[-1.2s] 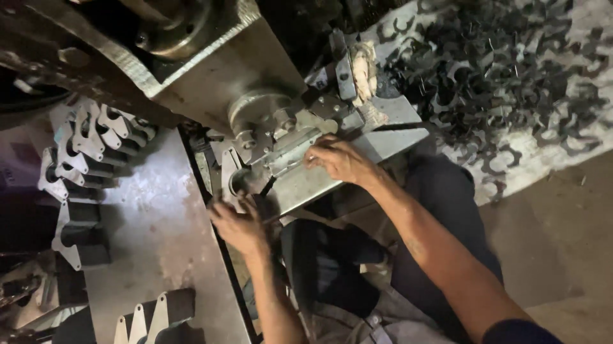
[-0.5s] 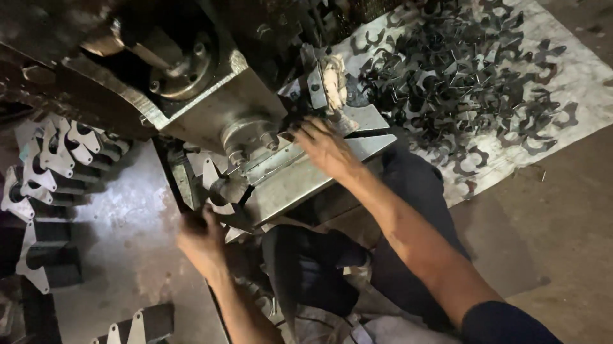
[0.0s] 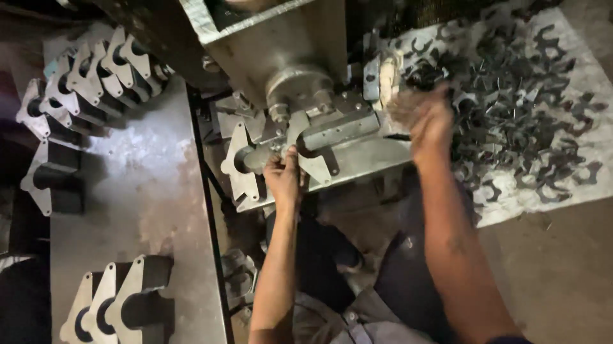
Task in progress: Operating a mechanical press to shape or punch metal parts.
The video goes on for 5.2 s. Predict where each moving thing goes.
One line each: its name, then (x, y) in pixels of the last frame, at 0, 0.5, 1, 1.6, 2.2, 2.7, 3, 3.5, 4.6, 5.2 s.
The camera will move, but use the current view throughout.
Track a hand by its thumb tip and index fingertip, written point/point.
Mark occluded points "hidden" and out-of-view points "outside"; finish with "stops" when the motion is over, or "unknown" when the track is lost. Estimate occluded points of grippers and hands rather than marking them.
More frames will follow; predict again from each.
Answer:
flat notched metal plate: (300, 148) (303, 152) (300, 155) (310, 154) (334, 118) (337, 120) hidden hidden hidden hidden
flat notched metal plate: (234, 162) (234, 162) (234, 162) (234, 162) (234, 162) (237, 155) (223, 167) (296, 153) stops
left hand: (291, 146)/(289, 158) (290, 144)/(292, 156) (298, 179)/(291, 185) (298, 149)/(296, 147) (303, 170)/(305, 169) (233, 164)/(214, 175) (229, 163)/(216, 181) (293, 156)/(295, 165) (294, 173)/(290, 174) (286, 151)/(285, 149)
right hand: (425, 91)/(411, 98) (313, 162)/(312, 173) (318, 159)/(316, 168) (353, 138)/(333, 132) (334, 154)/(324, 152) (326, 155)/(322, 148) (324, 136)/(333, 109) (431, 78)/(401, 86) (315, 155)/(312, 164) (344, 142)/(329, 140)

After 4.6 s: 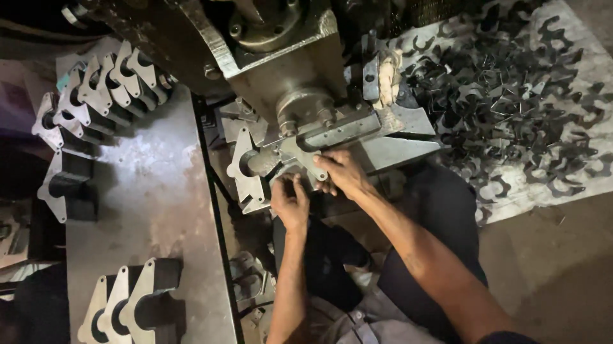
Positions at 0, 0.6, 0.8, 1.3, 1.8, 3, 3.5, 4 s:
flat notched metal plate: (298, 155) (295, 159) (310, 151) (331, 119) (333, 128) hidden hidden hidden
flat notched metal plate: (239, 169) (239, 169) (239, 169) (239, 169) (237, 163) (295, 157) (296, 154) (308, 148)
left hand: (296, 178)/(293, 179) (287, 157)/(287, 154) (312, 162)/(315, 155) (291, 184)/(294, 182) (234, 171)/(222, 182) (288, 150)/(288, 164) (287, 146)/(288, 164) (298, 175)/(286, 167)
right hand: (316, 159)/(314, 168) (344, 146)/(329, 145) (327, 178)/(322, 180) (321, 154)/(317, 152) (321, 155)/(316, 142) (314, 165)/(312, 174) (311, 160)/(311, 168) (320, 157)/(330, 162)

